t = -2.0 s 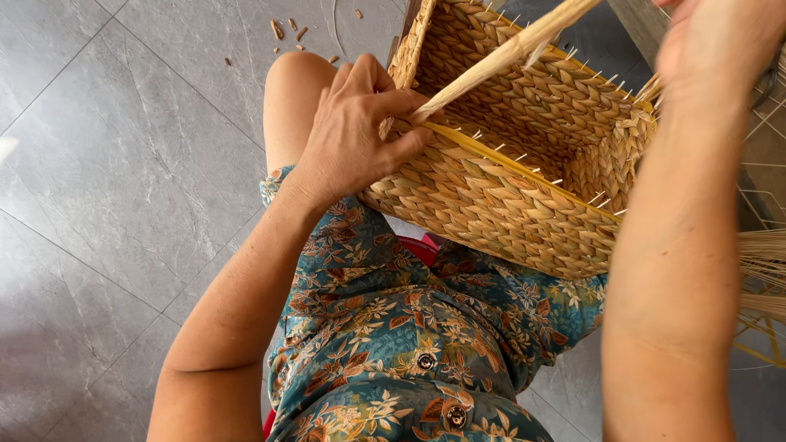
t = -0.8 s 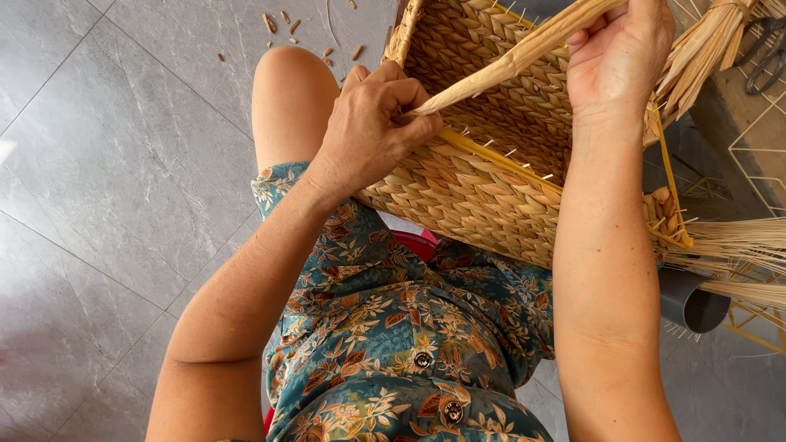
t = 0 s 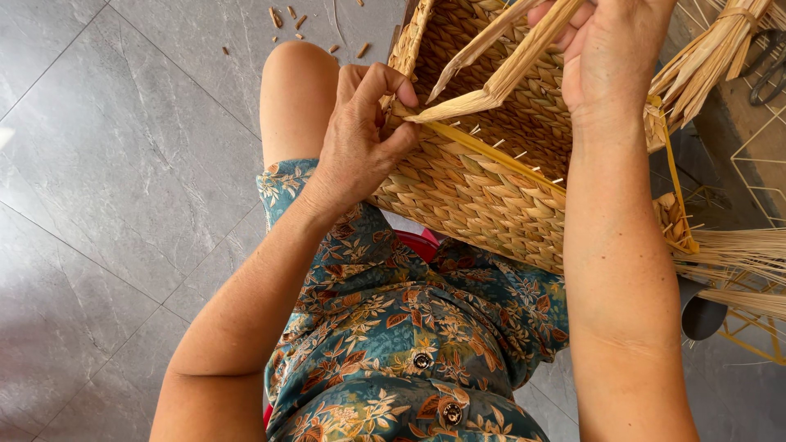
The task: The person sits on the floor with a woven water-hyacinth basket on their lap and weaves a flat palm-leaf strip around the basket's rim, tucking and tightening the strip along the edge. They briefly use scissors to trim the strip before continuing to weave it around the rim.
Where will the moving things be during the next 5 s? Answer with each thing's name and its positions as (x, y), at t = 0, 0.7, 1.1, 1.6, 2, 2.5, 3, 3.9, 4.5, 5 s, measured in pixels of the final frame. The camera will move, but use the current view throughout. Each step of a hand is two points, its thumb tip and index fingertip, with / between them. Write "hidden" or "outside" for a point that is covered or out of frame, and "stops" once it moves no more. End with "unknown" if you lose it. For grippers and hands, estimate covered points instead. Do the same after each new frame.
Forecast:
woven water-hyacinth basket: (522, 133) (558, 115) (591, 153) (616, 147) (617, 153) (622, 150) (635, 151) (631, 157) (642, 145) (630, 151)
flat dried palm-leaf strip: (522, 55) (545, 26) (544, 55) (552, 30) (499, 320) (563, 357) (570, 348) (738, 46) (680, 49) (643, 51)
left hand: (412, 125)/(407, 101) (432, 113)/(436, 76) (457, 148)/(468, 104) (476, 110)/(464, 100) (472, 109)/(459, 102) (481, 108)/(462, 96) (483, 124)/(504, 102) (514, 169)/(511, 143) (523, 153)/(515, 118) (496, 150)/(500, 127)
right hand: outside outside outside/(534, 11) (473, 159)/(485, 162) (506, 432)/(503, 430) (482, 332)/(484, 310) outside outside unknown

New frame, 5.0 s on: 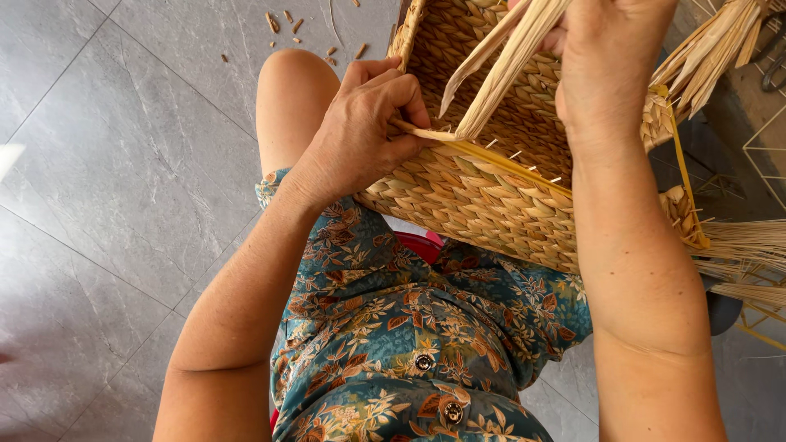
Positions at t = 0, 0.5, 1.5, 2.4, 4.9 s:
woven water-hyacinth basket: (518, 135) (518, 140) (547, 132) (566, 127) (561, 137)
flat dried palm-leaf strip: (513, 55) (464, 66) (455, 52) (484, 301) hidden
left hand: (417, 140)/(413, 122) (413, 147)/(407, 126) (422, 104)/(410, 109) (449, 94)/(429, 96) (462, 149)/(465, 126)
right hand: outside (477, 5)/(464, 30) (401, 218)/(404, 219) (460, 204)/(464, 187) unknown

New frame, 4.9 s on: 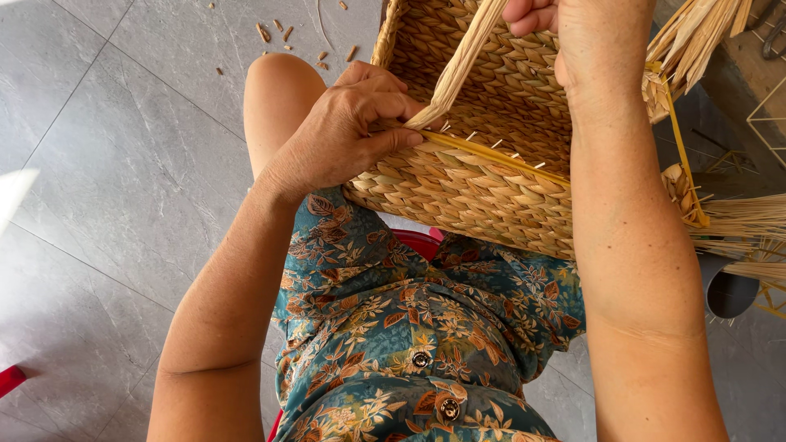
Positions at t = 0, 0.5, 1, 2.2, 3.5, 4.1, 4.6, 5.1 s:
woven water-hyacinth basket: (510, 125) (496, 131) (497, 130) (515, 124) (546, 107) (535, 124) (530, 128) (518, 140)
flat dried palm-leaf strip: hidden hidden (427, 57) (424, 105) (695, 217) (536, 110) (460, 59) (422, 73)
left hand: (424, 142)/(426, 121) (408, 149)/(401, 124) (398, 145)/(387, 126) (406, 111)/(394, 105) (421, 139)/(443, 127) (436, 137)/(434, 122) (416, 148)/(413, 117) (412, 163)/(404, 124)

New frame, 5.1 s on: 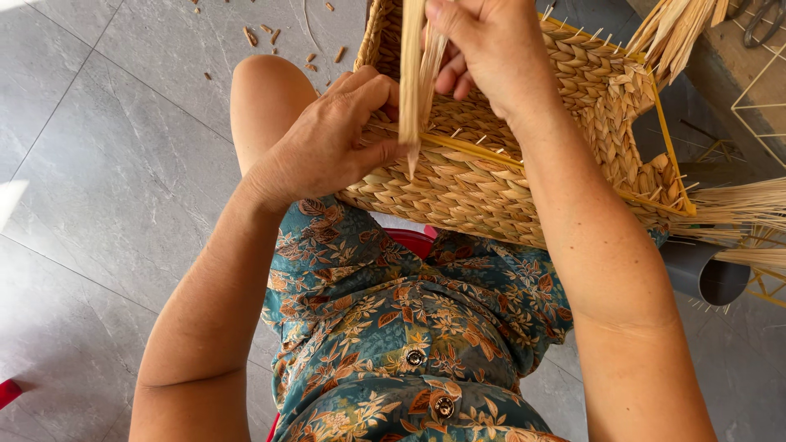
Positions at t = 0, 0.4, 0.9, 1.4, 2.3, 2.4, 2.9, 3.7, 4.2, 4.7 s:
woven water-hyacinth basket: (506, 123) (509, 118) (531, 111) (549, 100) (535, 115) (531, 118) (528, 124) (509, 132) (500, 137) (486, 142)
flat dried palm-leaf strip: (414, 61) (435, 49) (436, 217) (514, 293) (516, 144) (516, 130) (517, 63) (481, 81) (468, 81) (420, 83)
left hand: (406, 147)/(397, 110) (416, 115)/(401, 114) (427, 106)/(409, 103) (442, 93)/(419, 93) (449, 114)/(435, 111) (446, 117)/(438, 109) (451, 142)/(444, 123) (427, 156)/(413, 141) (415, 162)/(404, 146) (394, 164)/(382, 140)
right hand: (441, 10)/(434, 33) (429, 152)/(437, 134) (458, 334)/(456, 330) (455, 225)/(452, 198) unknown

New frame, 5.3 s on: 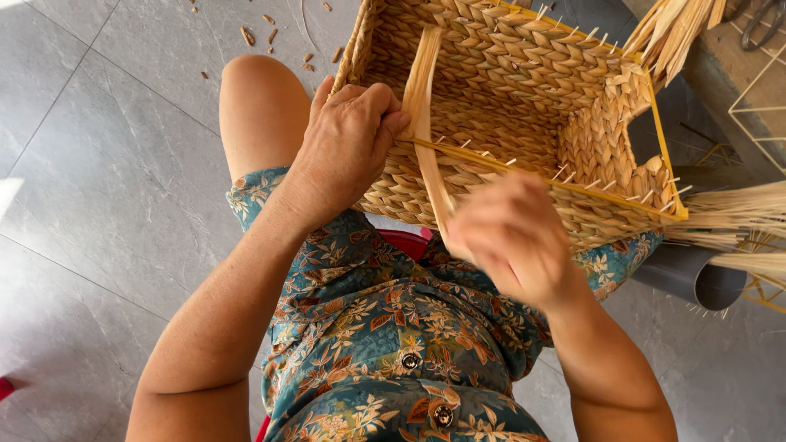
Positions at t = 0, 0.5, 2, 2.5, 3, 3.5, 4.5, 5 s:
woven water-hyacinth basket: (504, 120) (502, 123) (483, 137) (481, 137) (482, 140) (481, 138) (488, 135) (490, 125)
flat dried palm-leaf strip: (425, 141) (444, 279) (460, 71) (447, 74) (424, 84) (423, 81) (559, 308) (516, 199)
left hand: (403, 112)/(387, 120) (411, 107)/(389, 115) (401, 163)/(398, 147) (400, 158)/(382, 132) (395, 156)/(387, 141) (395, 144)/(385, 133) (382, 153)/(411, 149) (418, 128)/(404, 137)
right hand: (459, 239)/(463, 240) (437, 200)/(428, 184) outside/(509, 10) (513, 1)/(487, 13) (418, 59)/(415, 83) (384, 216)/(385, 216) (495, 276)/(473, 260) unknown

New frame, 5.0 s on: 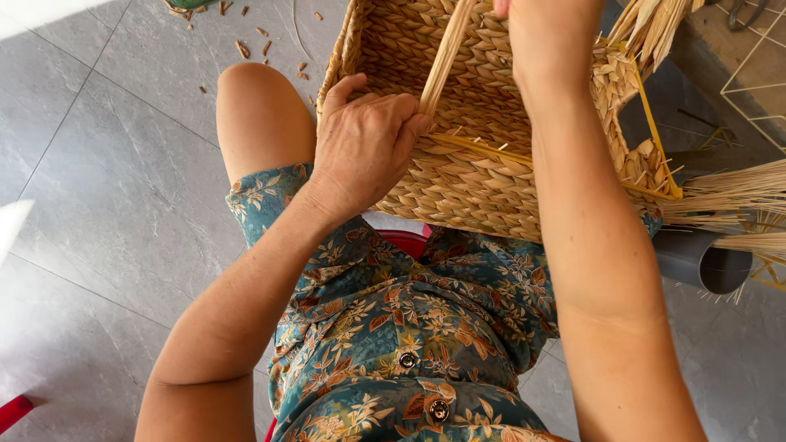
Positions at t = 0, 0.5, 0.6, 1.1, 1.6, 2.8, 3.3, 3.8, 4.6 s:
woven water-hyacinth basket: (491, 110) (489, 116) (487, 118) (480, 120) (478, 119) (472, 123) (470, 124) (479, 128) (520, 193)
flat dried palm-leaf strip: (518, 177) (476, 84) (468, 66) (453, 70) (435, 76) (428, 264) (549, 234) (571, 210) (560, 274)
left hand: (424, 116)/(411, 126) (427, 144)/(415, 129) (425, 149)/(410, 135) (421, 153)/(401, 138) (412, 157)/(399, 131) (404, 122)/(385, 132) (395, 149)/(401, 137) (397, 158)/(422, 134) (537, 304)/(534, 291)

